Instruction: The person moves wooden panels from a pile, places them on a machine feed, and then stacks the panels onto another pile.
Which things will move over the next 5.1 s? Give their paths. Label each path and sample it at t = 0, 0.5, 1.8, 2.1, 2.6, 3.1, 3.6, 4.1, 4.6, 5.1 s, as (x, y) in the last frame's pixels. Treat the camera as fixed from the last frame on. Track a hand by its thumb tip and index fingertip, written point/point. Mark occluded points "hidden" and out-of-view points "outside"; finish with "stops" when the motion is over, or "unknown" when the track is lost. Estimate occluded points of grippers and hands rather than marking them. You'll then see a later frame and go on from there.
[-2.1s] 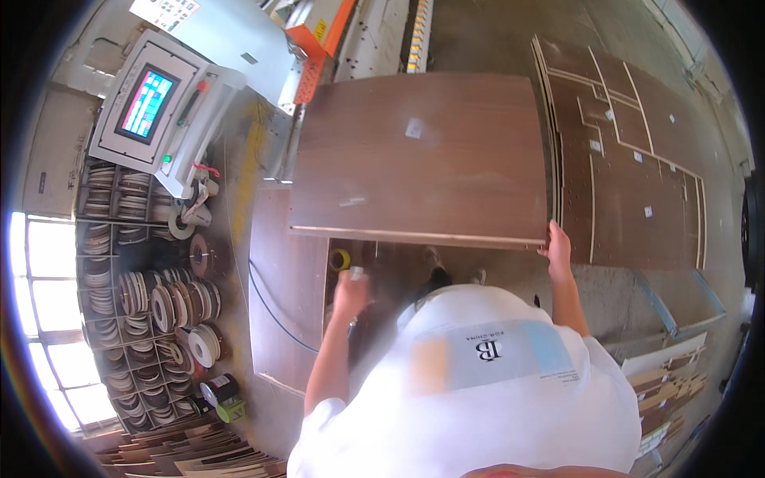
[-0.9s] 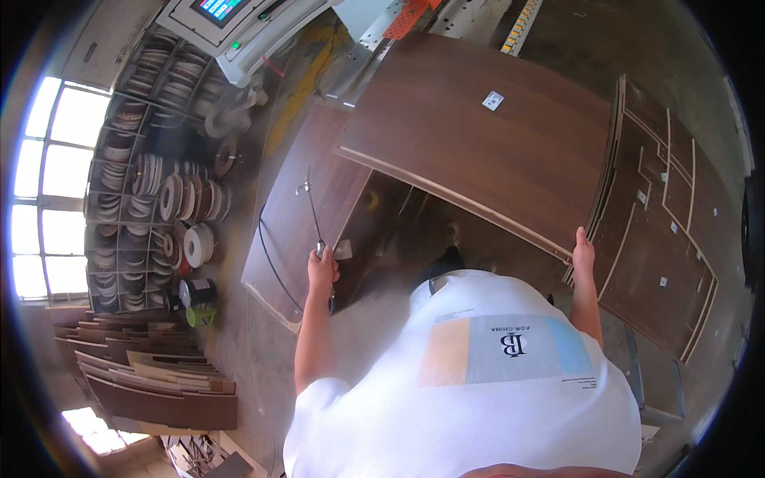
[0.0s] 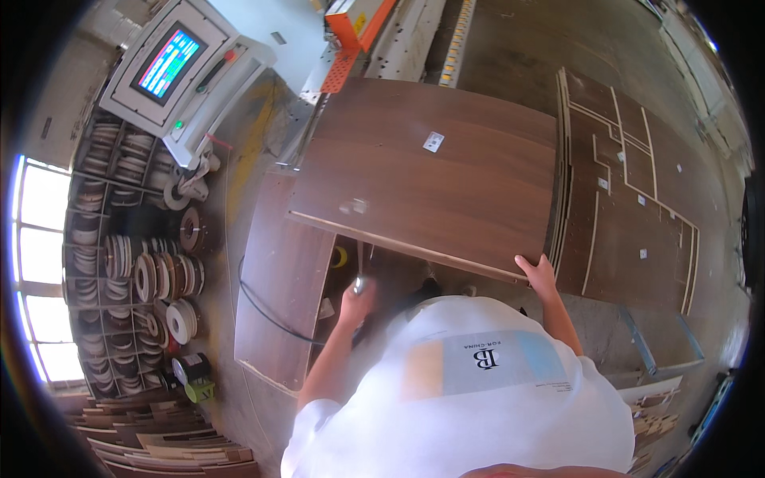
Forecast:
large brown double-layer wooden panel: (428, 173) (419, 155) outside stops
metal air blow gun with hose: (360, 280) (350, 225) (487, 216) (506, 269) (571, 297) (556, 276) (484, 254) (386, 225) (216, 159) (226, 157)
left hand: (374, 287)/(375, 284) (371, 230)/(368, 221) (470, 220)/(455, 216) (487, 265)/(478, 256) (543, 286)/(531, 276) (529, 264)/(517, 253) (466, 256)/(457, 249) (381, 239)/(374, 230) (228, 156)/(223, 156) (228, 153)/(225, 161)
right hand: (520, 255)/(529, 256) (514, 233)/(526, 233) (505, 351)/(498, 353) (501, 338)/(497, 341) (504, 337)/(500, 340) (506, 336)/(502, 338) (530, 324)/(521, 326) (553, 248)/(544, 255) (506, 246)/(505, 253) (521, 298)/(520, 299)

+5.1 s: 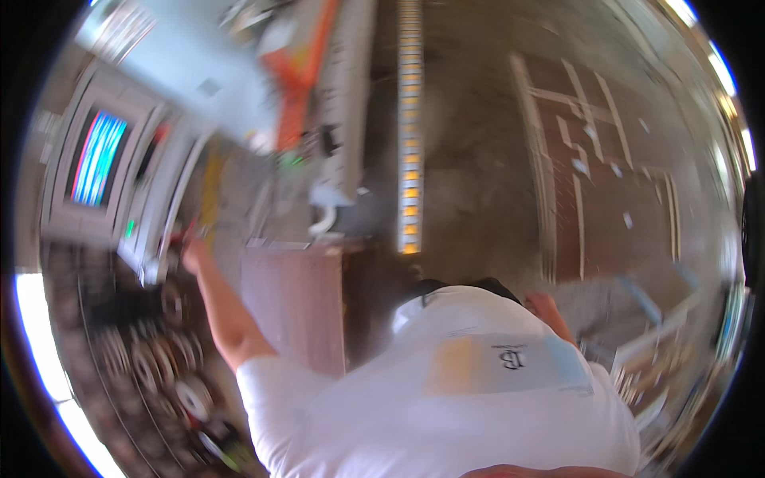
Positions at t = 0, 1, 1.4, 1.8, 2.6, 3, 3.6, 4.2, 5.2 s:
wide brown wooden panel: (622, 222) (613, 228) (618, 231) (615, 229) (552, 218) (541, 215) (495, 201) (407, 191) (408, 128)
left hand: (196, 231)/(195, 238) (469, 287)/(465, 281) (463, 288)/(464, 285) (500, 253)/(500, 252) (449, 199)/(442, 204) (434, 184)/(429, 193) (366, 212)/(367, 226) (363, 232)/(347, 220) (384, 175)/(376, 161)
right hand: (528, 302)/(527, 303) (572, 275)/(569, 290) (573, 281)/(569, 289) (576, 287)/(562, 284) (566, 287)/(562, 289) (573, 293)/(566, 302) (585, 260)/(576, 268) (535, 234)/(536, 239) (528, 174)/(527, 177)

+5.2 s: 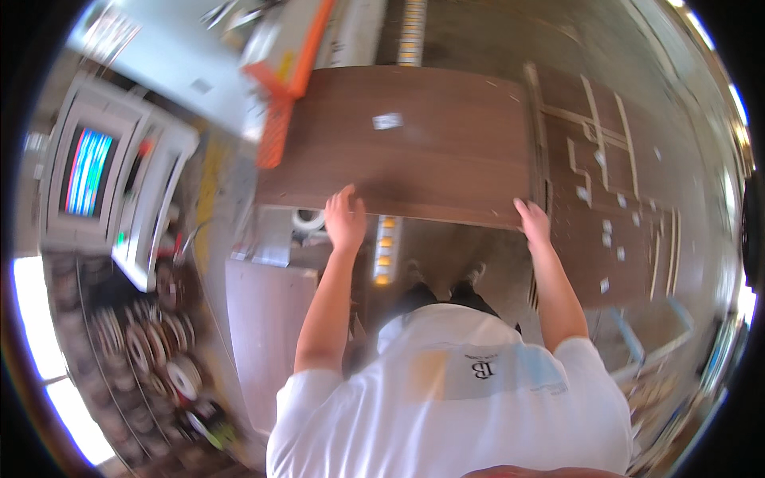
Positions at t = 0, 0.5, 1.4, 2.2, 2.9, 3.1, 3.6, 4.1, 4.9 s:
wide brown wooden panel: (394, 141) outside stops
medium-width long brown panel: (605, 287) (605, 287) (602, 287) (590, 281) (568, 253) (524, 236) (421, 198) (387, 186) (416, 115)
left hand: (359, 202)/(352, 186) (447, 303)/(450, 295) (443, 299)/(442, 293) (470, 252)/(463, 251) (390, 219)/(390, 235) (354, 212)/(354, 227) (324, 215)/(292, 211) (326, 214)/(302, 221) (328, 149)/(312, 149)
right hand: (517, 202)/(517, 203) (527, 275)/(519, 278) (537, 308)/(525, 312) (541, 302)/(524, 298) (577, 292)/(568, 290) (587, 274)/(579, 274) (550, 239)/(545, 242) (521, 234)/(518, 238) (518, 166)/(513, 169)

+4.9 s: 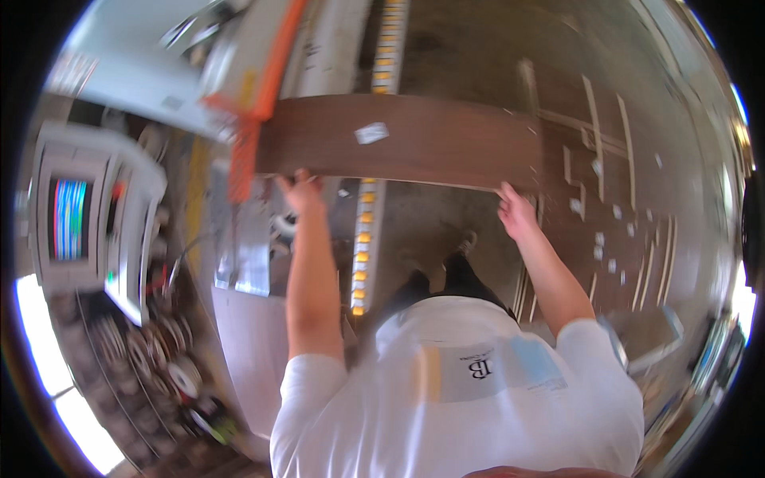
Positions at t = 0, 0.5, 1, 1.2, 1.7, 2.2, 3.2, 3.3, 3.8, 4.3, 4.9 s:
medium-width long brown panel: (394, 140) outside outside outside outside outside outside outside outside hidden hidden
narrow brown wooden strip: (599, 268) (599, 268) (599, 268) (598, 267) (587, 278) (540, 281) (293, 292) (269, 298) (237, 289) (232, 245) (228, 244)
left hand: (304, 169)/(289, 168) (363, 204)/(341, 185) (357, 202)/(330, 186) (358, 202)/(333, 182) (495, 287)/(517, 264) (437, 293)/(460, 270) (314, 290)/(298, 272) (295, 289)/(277, 274) (262, 261)/(252, 253) (258, 225)/(249, 217) (256, 279)/(248, 270)
right hand: (508, 187)/(503, 189) (513, 247)/(508, 248) (535, 272)/(525, 277) (536, 272)/(527, 273) (493, 286)/(484, 278) (548, 281)/(541, 280) (475, 250)/(468, 249) (479, 249)/(473, 249) (477, 254)/(476, 253) (499, 283)/(501, 281) (497, 282)/(498, 279)

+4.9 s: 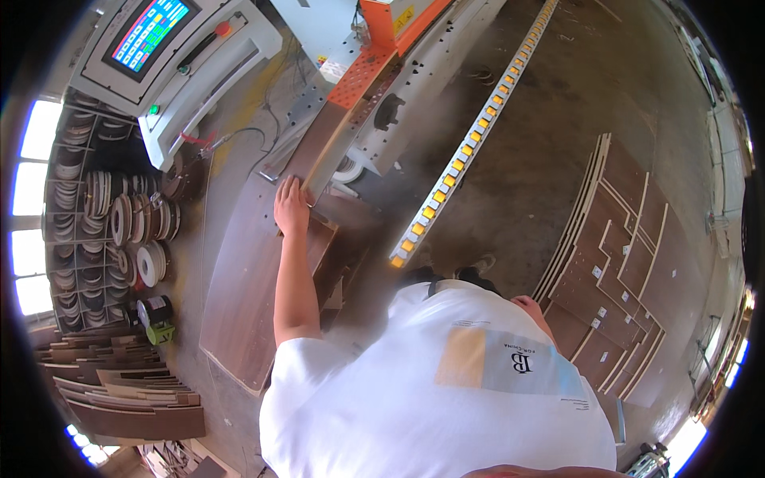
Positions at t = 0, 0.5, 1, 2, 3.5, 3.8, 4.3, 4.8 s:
narrow brown wooden strip: (325, 125) (351, 120) hidden hidden hidden hidden hidden hidden
short brown wooden panel: (624, 295) (624, 295) (624, 295) (624, 295) (582, 276) (585, 276) (595, 236) (578, 190)
left hand: (302, 188)/(297, 176) (318, 167)/(312, 157) (442, 176)/(426, 157) (434, 175)/(417, 158) (431, 175)/(413, 158) (432, 174)/(414, 157) (548, 224)/(541, 208) (523, 205)/(515, 202)
right hand: (513, 300)/(514, 299) (506, 287)/(506, 289) (537, 287)/(536, 289) (536, 275)/(542, 275) (540, 272)/(534, 278) (550, 270)/(541, 274) (546, 281)/(542, 273) (614, 193)/(625, 177)

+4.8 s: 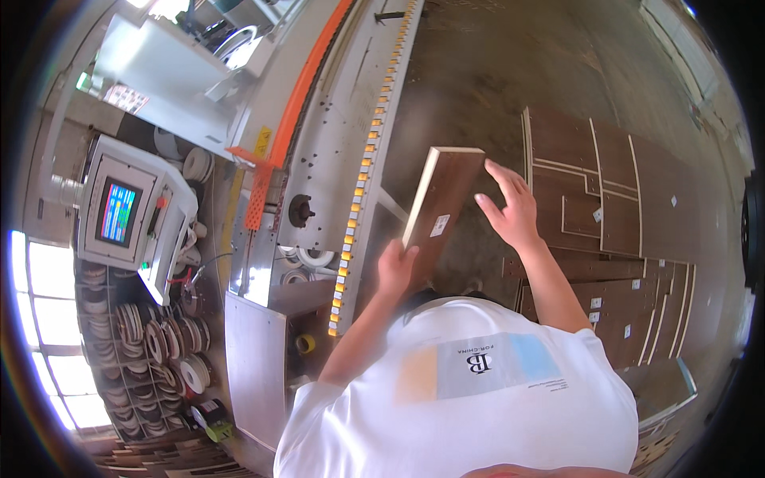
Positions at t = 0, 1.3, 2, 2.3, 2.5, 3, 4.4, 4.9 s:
short brown wooden panel: (438, 217) (297, 224) (319, 175) (343, 140) (343, 140) (343, 140) hidden hidden
narrow brown wooden strip: (576, 270) (576, 270) (576, 270) (576, 270) (576, 270) (580, 269) (343, 282) (252, 302)
left hand: (414, 249)/(407, 249) (306, 236)/(291, 243) (311, 190)/(292, 197) (318, 183)/(305, 181) (372, 217)/(369, 207) (447, 304)/(450, 290) (332, 312)/(326, 292) (276, 345)/(263, 334)
right hand: (483, 195)/(488, 171) (497, 271)/(502, 263) (497, 287)/(503, 284) (499, 291)/(501, 292) (510, 281)/(506, 285) (518, 272)/(509, 275) (381, 298)/(378, 293) (401, 296)/(401, 294)

